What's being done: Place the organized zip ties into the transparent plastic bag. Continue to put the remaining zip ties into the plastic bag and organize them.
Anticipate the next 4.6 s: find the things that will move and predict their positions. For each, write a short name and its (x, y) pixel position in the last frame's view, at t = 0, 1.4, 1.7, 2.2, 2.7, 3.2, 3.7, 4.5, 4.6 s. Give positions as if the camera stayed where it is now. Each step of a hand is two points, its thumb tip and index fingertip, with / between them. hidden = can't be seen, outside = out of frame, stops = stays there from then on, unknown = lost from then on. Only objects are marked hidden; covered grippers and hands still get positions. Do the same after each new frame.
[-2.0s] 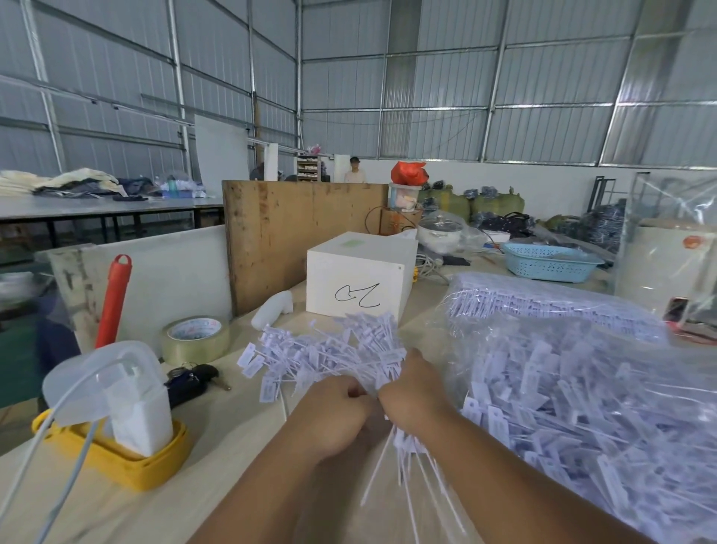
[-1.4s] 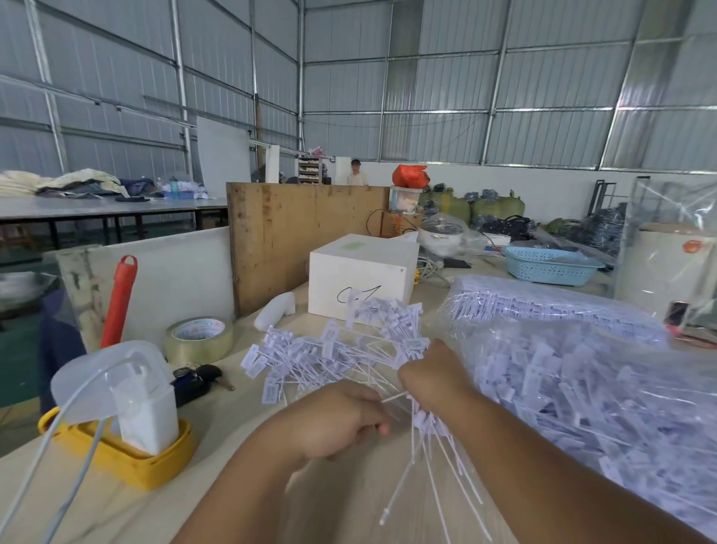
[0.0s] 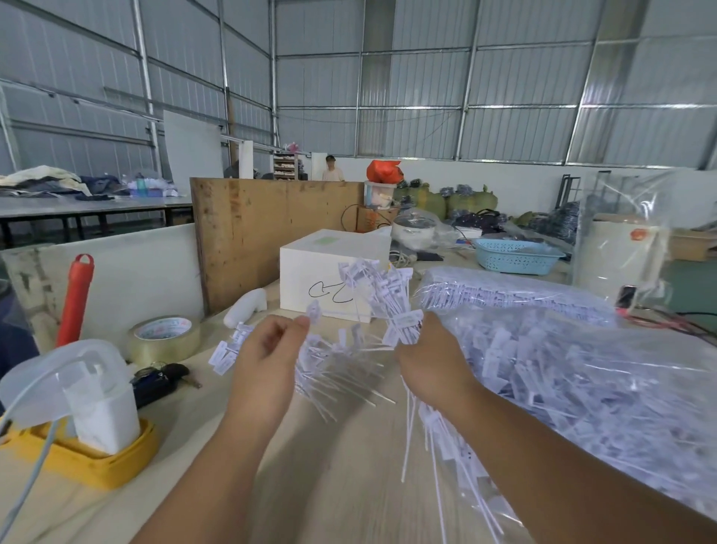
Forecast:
bundle of white zip ties: (406, 328) (359, 317) (334, 301) (284, 305) (309, 333) (331, 341) (365, 319) (500, 328) (511, 332)
transparent plastic bag of zip ties: (577, 398) (650, 432) (640, 434) (641, 422) (638, 425) (619, 425) (639, 429) stops
left hand: (305, 318)/(300, 345) (395, 332)/(392, 342) (371, 311)/(369, 318) (328, 304)/(332, 310) (361, 324)/(366, 331) (383, 331)/(385, 340) (403, 336)/(398, 337) (543, 360)/(550, 368) (559, 367)/(562, 371)
right hand: (406, 347)/(407, 322) (414, 411)/(430, 353) (412, 432)/(421, 393) (472, 398)/(464, 406) (454, 393)/(460, 407) (468, 384)/(477, 397) (463, 449)/(447, 417) outside/(568, 381) outside/(588, 398)

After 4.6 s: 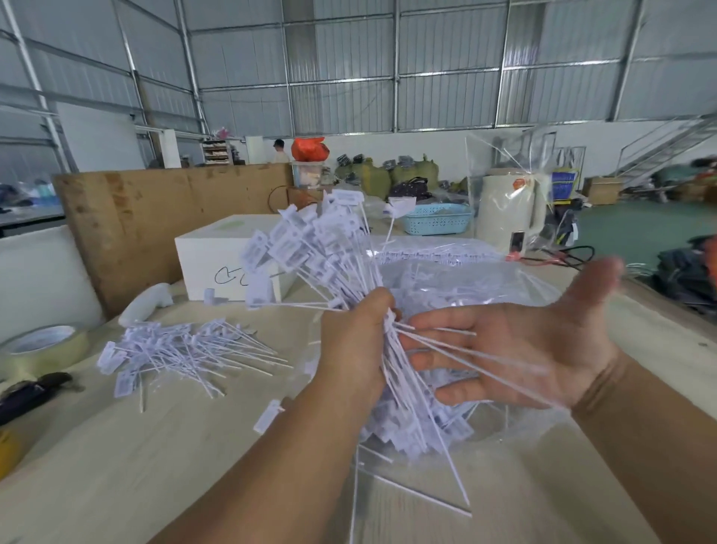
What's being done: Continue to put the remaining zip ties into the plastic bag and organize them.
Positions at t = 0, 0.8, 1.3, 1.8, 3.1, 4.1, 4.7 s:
bundle of white zip ties: (353, 280) (412, 278) (413, 254) (446, 237) (508, 236) (398, 292) (365, 302)
transparent plastic bag of zip ties: (448, 348) (448, 348) (448, 348) (448, 348) (431, 354) (419, 346) (410, 342)
left hand: (395, 305)/(397, 308) (452, 300)/(463, 310) (446, 299)/(456, 307) (374, 327)/(400, 330) (370, 327)/(353, 285) (314, 244)/(315, 274) (318, 213)/(312, 221)
right hand: (584, 268)/(396, 325) (415, 371)/(399, 340) (423, 319)/(427, 325) (443, 306)/(458, 315) (477, 293)/(493, 304) (442, 309)/(432, 290) (402, 334)/(383, 290)

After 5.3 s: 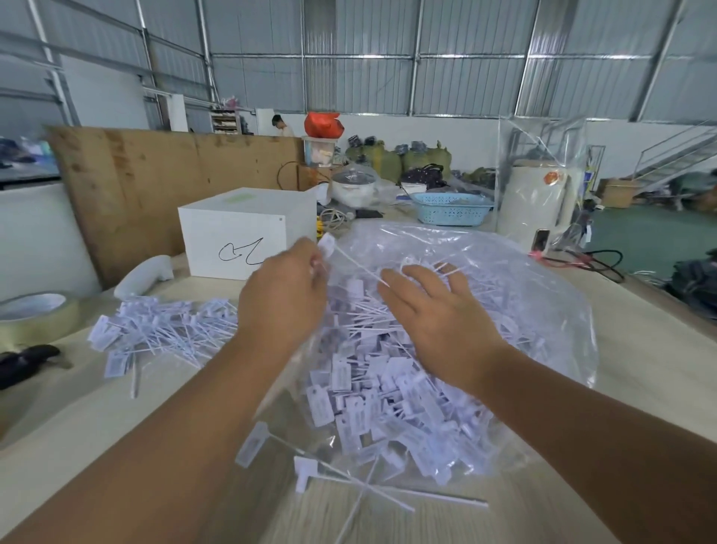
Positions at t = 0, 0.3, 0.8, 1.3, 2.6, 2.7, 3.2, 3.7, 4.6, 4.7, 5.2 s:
transparent plastic bag of zip ties: (437, 353) (438, 352) (469, 351) (465, 353) (456, 364) (457, 363) (454, 361) (466, 365) (489, 389) (490, 383) (470, 366)
left hand: (320, 257)/(314, 263) (288, 219)/(292, 242) (397, 325)/(374, 350) (427, 404)/(379, 374) (400, 424)/(385, 394) (373, 409)/(375, 402) (351, 401)/(362, 402) (365, 471)/(348, 430) (358, 412)/(356, 408) (361, 395)/(353, 345) (276, 368)/(287, 366)
right hand: (431, 325)/(394, 286) (415, 314)/(381, 306) unknown

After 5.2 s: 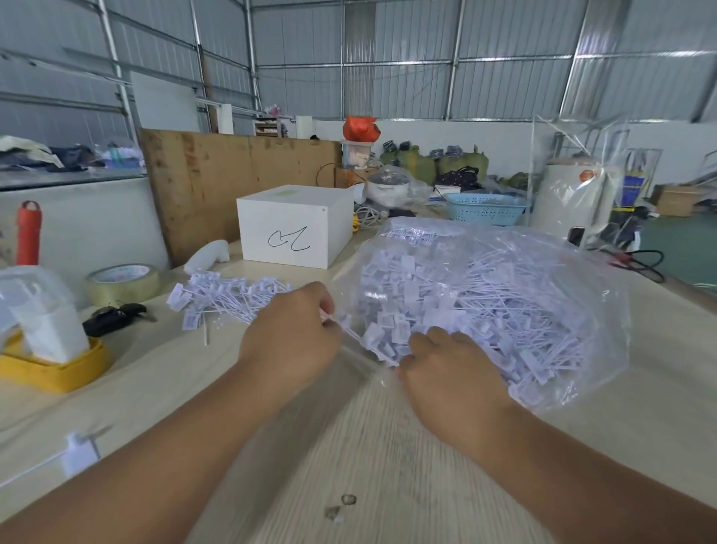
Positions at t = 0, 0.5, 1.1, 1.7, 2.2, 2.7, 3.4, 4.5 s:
transparent plastic bag of zip ties: (482, 312) (477, 312) (467, 314) (475, 310) (471, 308) (482, 312) (481, 310) (477, 313)
left hand: (322, 321)/(331, 319) (305, 324)/(302, 334) (479, 368)/(475, 317) (424, 327)/(419, 280) (427, 383)/(419, 387) (472, 371)/(489, 333) (344, 369)/(322, 359) (354, 311)/(373, 297)
right hand: (448, 417)/(441, 407) (417, 366)/(395, 358) (496, 304)/(475, 280) (519, 395)/(501, 367) (456, 413)/(459, 401) (511, 443)/(519, 440) (421, 388)/(415, 381) (336, 386)/(343, 384)

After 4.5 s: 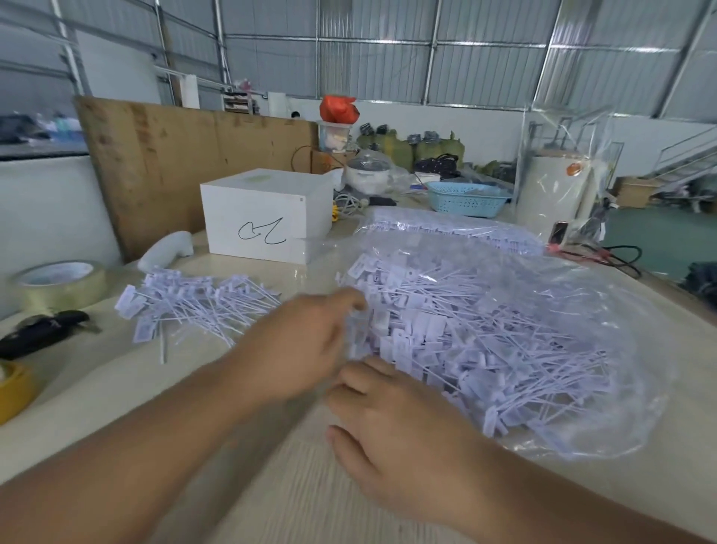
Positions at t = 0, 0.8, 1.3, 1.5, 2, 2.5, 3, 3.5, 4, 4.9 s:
transparent plastic bag of zip ties: (493, 337) (361, 283) stops
smaller bundle of white zip ties: (196, 304) (236, 304) (236, 301) (248, 306) (257, 309) (272, 307) (280, 316) (275, 305) (304, 282) (296, 260)
left hand: (344, 327)/(366, 310) (221, 286)/(212, 268) (247, 335)/(244, 329) (250, 321)/(237, 301) (234, 311)/(233, 310) (263, 299)/(249, 291) (279, 327)/(291, 295) (292, 337)/(292, 282) (323, 324)/(277, 253) (304, 325)/(315, 325)
right hand: (326, 423)/(333, 416) (242, 336)/(279, 313) (224, 299)/(271, 301) (256, 283)/(294, 280) (276, 301)/(278, 287) (296, 302)/(293, 289) (250, 272)/(253, 296) (241, 279)/(238, 293) (287, 276)/(292, 252) (267, 274)/(287, 249)

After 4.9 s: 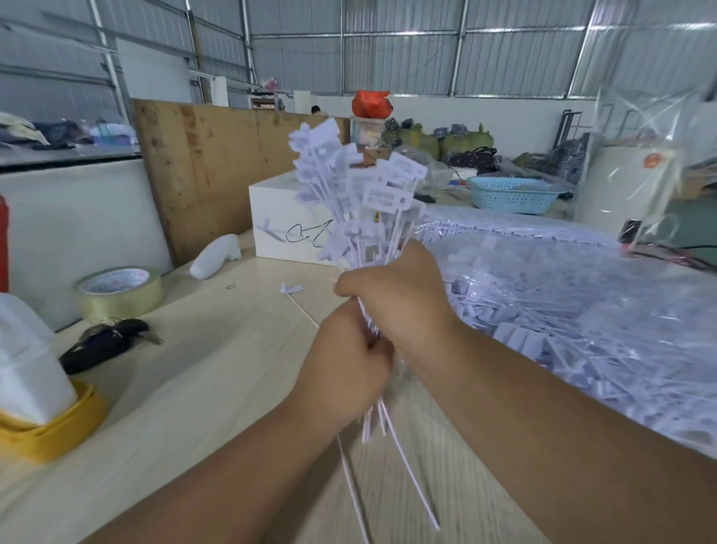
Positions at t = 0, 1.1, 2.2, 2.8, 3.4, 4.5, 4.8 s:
smaller bundle of white zip ties: (370, 269) (406, 296) (377, 303) (368, 308) (384, 308) (353, 341) (366, 341)
single white zip tie: (305, 311) (305, 313) (305, 348) (322, 315) (276, 319) (316, 366) hidden
left hand: (380, 341)/(392, 341) (351, 329)/(334, 343) (325, 320)/(307, 284) (300, 296)/(311, 276) (343, 323)/(375, 295) (314, 355)/(332, 367) (346, 356)/(368, 346)
right hand: (338, 284)/(356, 256) (384, 317)/(392, 296) (358, 324)/(358, 304) (351, 333)/(346, 307) (362, 332)/(359, 316) (347, 358)/(357, 349) (350, 336)/(351, 340)

